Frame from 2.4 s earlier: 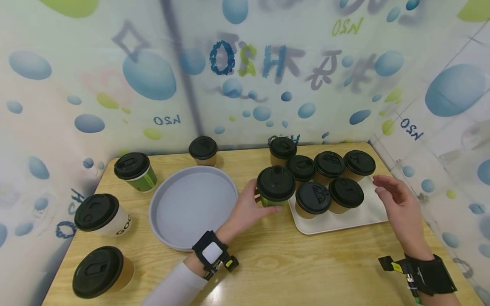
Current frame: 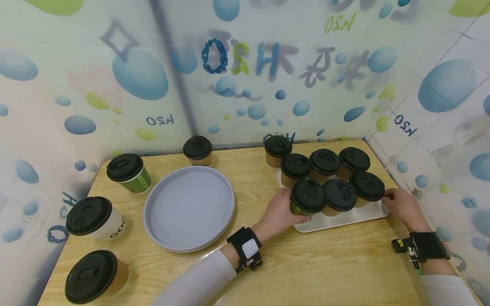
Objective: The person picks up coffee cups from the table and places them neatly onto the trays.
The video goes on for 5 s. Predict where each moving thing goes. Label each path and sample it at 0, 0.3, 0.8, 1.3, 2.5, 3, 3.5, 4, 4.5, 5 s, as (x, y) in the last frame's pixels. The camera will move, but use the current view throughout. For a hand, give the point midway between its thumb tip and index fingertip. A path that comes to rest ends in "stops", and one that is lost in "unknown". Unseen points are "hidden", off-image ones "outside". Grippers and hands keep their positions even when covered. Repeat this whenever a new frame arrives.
brown coffee cup with black lid: (277, 151) (277, 151) (277, 151) (277, 151) (278, 151) (276, 149) (263, 146) (245, 149) (226, 159) (214, 171)
left hand: (300, 204) (301, 205) (281, 188) (262, 154) (274, 150) (269, 149) (257, 147) (241, 151) (223, 159) (211, 170)

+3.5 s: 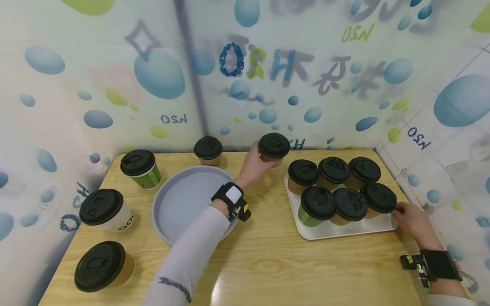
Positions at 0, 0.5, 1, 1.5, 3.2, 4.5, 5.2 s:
brown coffee cup with black lid: (273, 150) (256, 152) (237, 160) (225, 172) (224, 183) stops
left hand: (267, 150) (252, 154) (234, 161) (221, 170) (202, 181) (196, 197) (194, 197)
right hand: (392, 211) (392, 212) (392, 211) (392, 211) (394, 209) (283, 214) (219, 234)

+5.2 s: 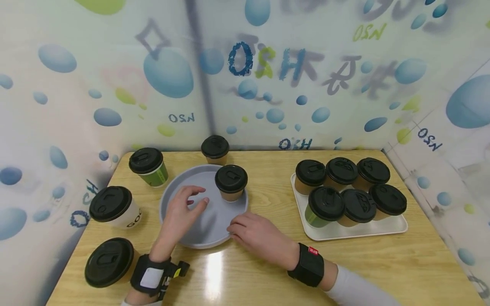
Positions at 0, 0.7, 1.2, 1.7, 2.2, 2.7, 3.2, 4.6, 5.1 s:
brown coffee cup with black lid: (231, 183) (228, 178) (223, 174) (218, 172) (210, 170) stops
brown coffee cup with black lid: (215, 150) (215, 150) (215, 150) (215, 150) (215, 150) (215, 150) (215, 147) (216, 148) (233, 141)
left hand: (201, 196) (207, 216) (219, 240) (229, 233) (234, 227) (236, 223) stops
right hand: (227, 233) (234, 225) (239, 215) (243, 194) (236, 169) (227, 152) (223, 149) (216, 150) (230, 145)

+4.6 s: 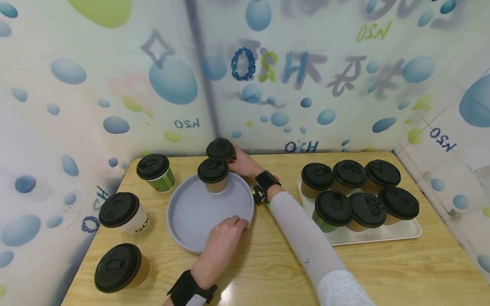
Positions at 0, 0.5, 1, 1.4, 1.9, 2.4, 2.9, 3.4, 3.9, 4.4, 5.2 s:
brown coffee cup with black lid: (220, 152) (237, 145) (249, 151) (247, 166) (240, 181) (238, 182) (236, 185) (236, 186) (236, 186) (236, 185) (234, 183)
right hand: (221, 155) (235, 149) (246, 155) (244, 169) (237, 184) (236, 186) (235, 189) (234, 189) (234, 188) (246, 187) (252, 209)

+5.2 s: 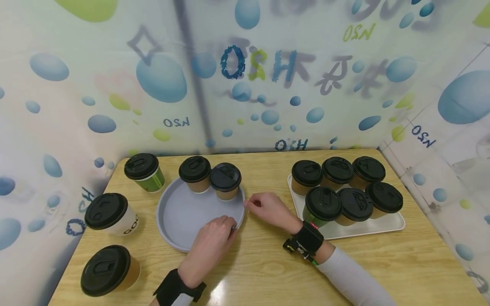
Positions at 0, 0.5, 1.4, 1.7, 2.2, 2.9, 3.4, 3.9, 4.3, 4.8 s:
brown coffee cup with black lid: (195, 174) (192, 175) (185, 178) stops
brown coffee cup with black lid: (225, 181) (223, 179) (216, 175) stops
brown coffee cup with black lid: (111, 270) (111, 270) (111, 270) (111, 270) (111, 270) (111, 270) (114, 268) (126, 255) (161, 226) (207, 217)
left hand: (230, 230) (233, 226) (227, 234) (229, 232) (207, 217) (146, 233) (136, 253) (136, 248) (172, 222) (216, 218)

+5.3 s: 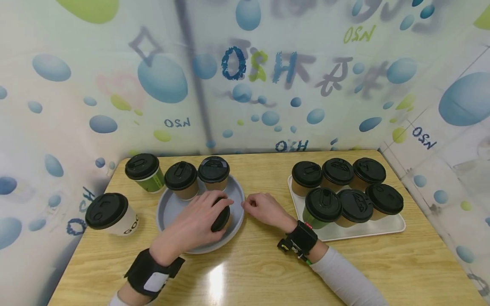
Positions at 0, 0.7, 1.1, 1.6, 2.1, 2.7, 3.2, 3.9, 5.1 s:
brown coffee cup with black lid: (214, 213) (220, 213) (224, 211) (229, 201) (229, 199) stops
left hand: (225, 216) (211, 210) (216, 210) (222, 201) (221, 200) (214, 204) (179, 199) (113, 197) (100, 208)
right hand: (242, 208) (242, 208) (242, 208) (243, 208) (243, 213) stops

